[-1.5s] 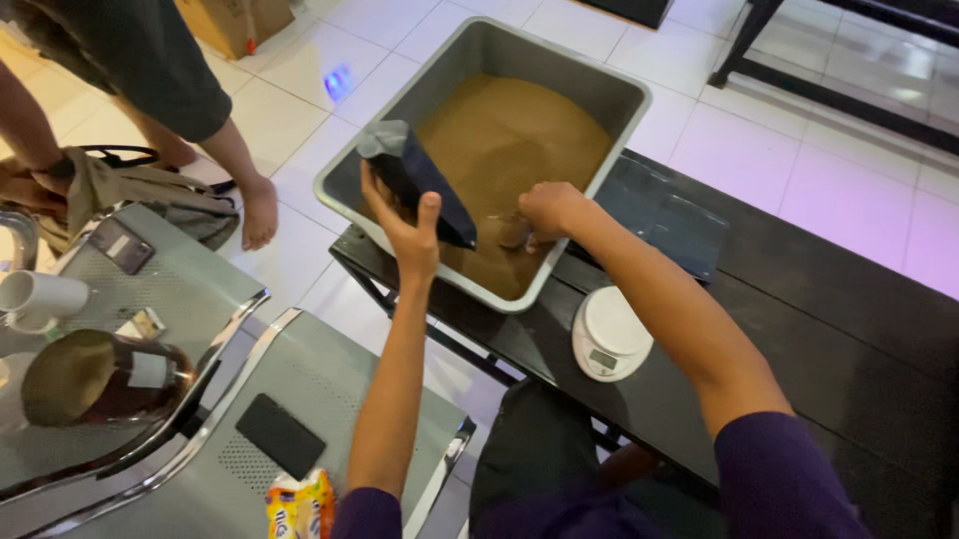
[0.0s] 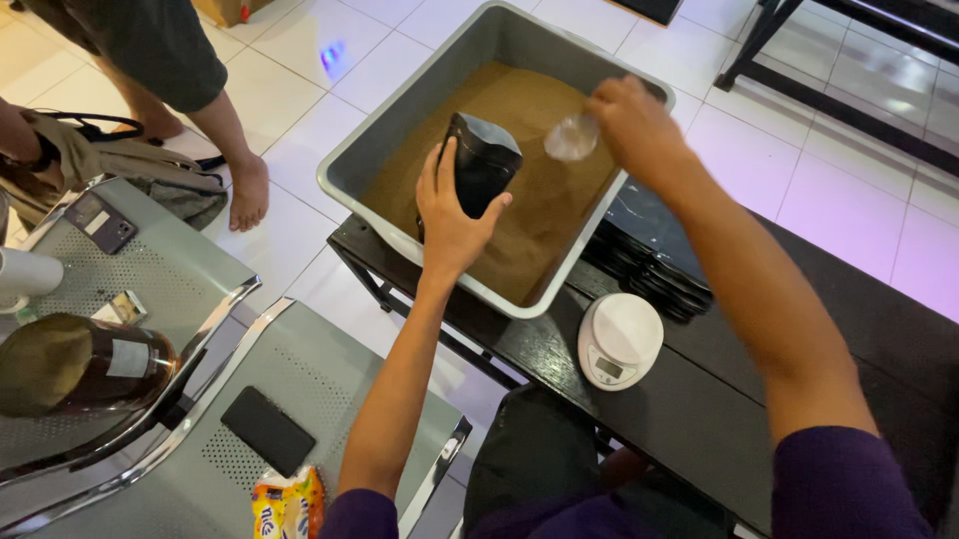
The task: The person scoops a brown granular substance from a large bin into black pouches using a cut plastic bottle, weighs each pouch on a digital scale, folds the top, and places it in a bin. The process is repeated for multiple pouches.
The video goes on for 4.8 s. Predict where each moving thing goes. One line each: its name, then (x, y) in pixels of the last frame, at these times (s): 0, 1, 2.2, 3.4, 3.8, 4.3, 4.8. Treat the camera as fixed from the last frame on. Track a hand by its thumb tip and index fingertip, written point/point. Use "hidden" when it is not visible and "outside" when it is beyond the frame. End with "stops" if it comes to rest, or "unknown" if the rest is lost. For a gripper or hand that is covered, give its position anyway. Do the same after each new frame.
black stand-up pouch: (477, 169) (497, 180) (491, 175) (483, 170) (497, 178) (489, 177) (486, 173)
cut plastic bottle scoop with blue cap: (575, 135) (567, 123) (583, 148) (538, 203) (581, 119) (584, 115) (524, 221)
left hand: (506, 196)/(452, 140) (522, 216)/(492, 152) (517, 207)/(472, 143) (508, 198)/(462, 140) (516, 211)/(486, 151) (510, 206)/(476, 149) (509, 202)/(467, 145)
right hand: (602, 134)/(588, 115) (598, 130)/(579, 103) (605, 153)/(595, 127) (554, 210)/(557, 195) (613, 126)/(590, 100) (628, 124)/(592, 88) (537, 228)/(534, 215)

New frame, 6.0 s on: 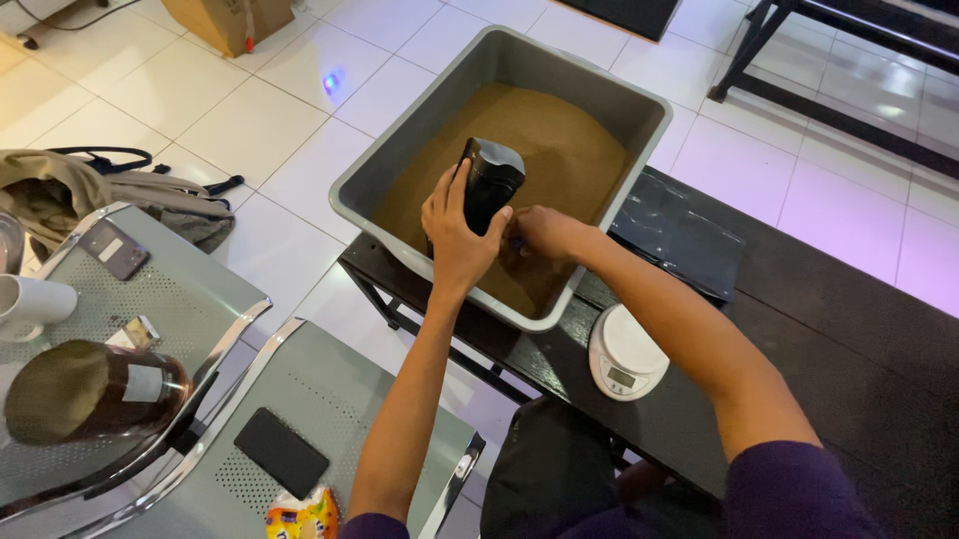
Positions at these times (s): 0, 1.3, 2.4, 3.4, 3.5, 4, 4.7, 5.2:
black stand-up pouch: (489, 186) (488, 187) (504, 199) (475, 189) (484, 184) (552, 179) (796, 376) (766, 399)
cut plastic bottle scoop with blue cap: (514, 247) (555, 211) (538, 151) (514, 252) stops
left hand: (509, 209)/(464, 160) (510, 213)/(469, 166) (520, 222)/(492, 173) (486, 200)/(436, 161) (457, 193)/(425, 161) (512, 194)/(516, 183) (747, 360)/(764, 353) (723, 385)/(736, 384)
right hand: (517, 254)/(515, 240) (578, 201)/(570, 196) (585, 155)/(542, 127) (498, 221)/(506, 216) (519, 207)/(525, 208) (588, 198)/(596, 197) (810, 397)/(812, 398) (774, 422)/(781, 423)

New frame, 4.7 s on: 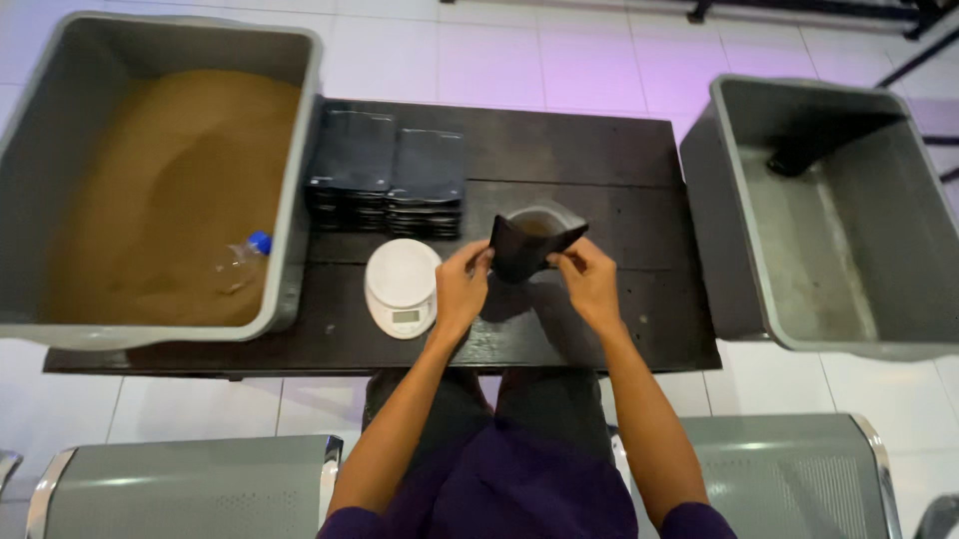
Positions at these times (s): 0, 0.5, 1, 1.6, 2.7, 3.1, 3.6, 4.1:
black stand-up pouch: (530, 244) (531, 273) (532, 276) (533, 277) (393, 256) stops
left hand: (487, 253)/(495, 240) (492, 281)/(499, 275) (495, 286)/(501, 272) (497, 285)/(500, 273) (336, 278)/(333, 262) (325, 283)/(328, 272) (329, 282)/(332, 272) (335, 281)/(336, 271)
right hand: (552, 255)/(553, 255) (550, 287)/(553, 285) (554, 291)/(555, 290) (548, 294)/(553, 292) (467, 260)/(466, 256) stops

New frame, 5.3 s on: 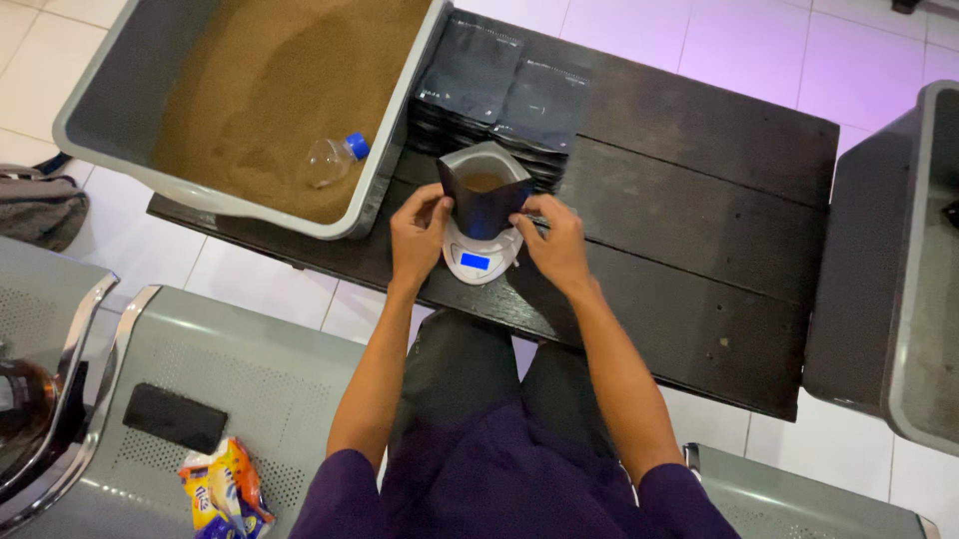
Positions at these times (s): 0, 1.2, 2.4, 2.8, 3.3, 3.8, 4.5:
black stand-up pouch: (484, 192) (357, 144) (496, 204) stops
left hand: (449, 197)/(450, 188) (398, 178)/(397, 175) (452, 202)/(452, 193) (387, 203)/(408, 189) (404, 203)/(424, 196) (411, 203)/(422, 194) (442, 209)/(436, 183)
right hand: (512, 217)/(520, 209) (408, 196)/(435, 126) (487, 239)/(515, 207) (550, 232)/(557, 214) (556, 231)/(556, 222) (553, 230)/(550, 226) (517, 223)/(528, 199)

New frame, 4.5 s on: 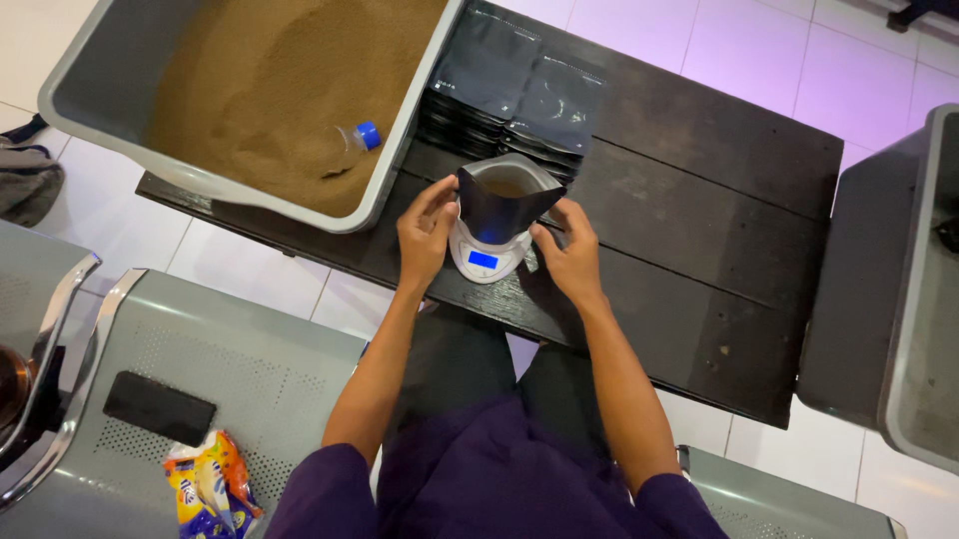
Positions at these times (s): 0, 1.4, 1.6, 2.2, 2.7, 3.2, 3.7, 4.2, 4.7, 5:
black stand-up pouch: (505, 201) (377, 131) (384, 130) (487, 173) (506, 195) (506, 195) (506, 195) (457, 167) (393, 128) (386, 129)
left hand: (454, 204)/(450, 177) (413, 177)/(411, 181) (411, 175)/(411, 176) (448, 186)/(448, 180) (425, 178)/(434, 160) (422, 184)/(428, 166) (455, 199)/(453, 170) (436, 191)/(441, 186) (414, 174)/(416, 176) (410, 168)/(410, 171)
right hand: (531, 222)/(544, 199) (429, 187)/(444, 110) (438, 193)/(467, 106) (485, 225)/(532, 163) (558, 221)/(571, 190) (544, 224)/(556, 200) (542, 220)/(547, 206) (494, 234)/(514, 199) (444, 171)/(463, 102) (435, 173)/(448, 104)

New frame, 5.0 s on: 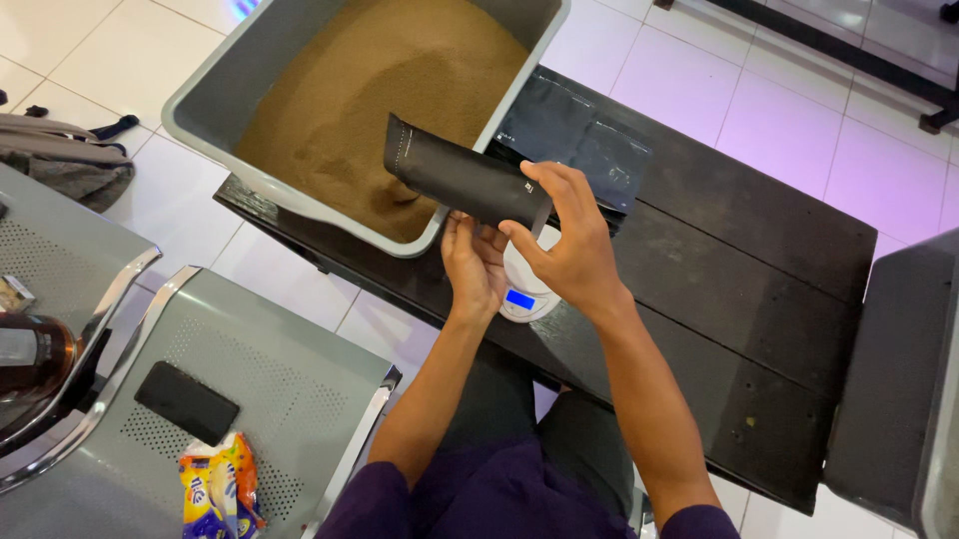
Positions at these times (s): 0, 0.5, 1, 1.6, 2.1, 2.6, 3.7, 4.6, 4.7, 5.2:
black stand-up pouch: (466, 177) (482, 190) (555, 245) (548, 244) (548, 244) (558, 240) (469, 176) (548, 227) (563, 240) (561, 252)
left hand: (469, 210)/(469, 212) (462, 213)/(463, 213) (507, 240)/(508, 217) (470, 232)/(481, 214) (498, 246)/(491, 216) (526, 240)/(531, 227) (466, 212)/(471, 198) (501, 234)/(510, 222) (520, 238)/(530, 226) (470, 223)/(482, 203)
right hand: (504, 219)/(526, 162) (508, 253)/(543, 194) (543, 287)/(588, 242) (590, 285)/(595, 262) (582, 276)/(590, 257) (573, 263)/(576, 260) (504, 226)/(535, 166) (529, 273)/(580, 224) (537, 280)/(586, 236) (593, 288)/(613, 256)

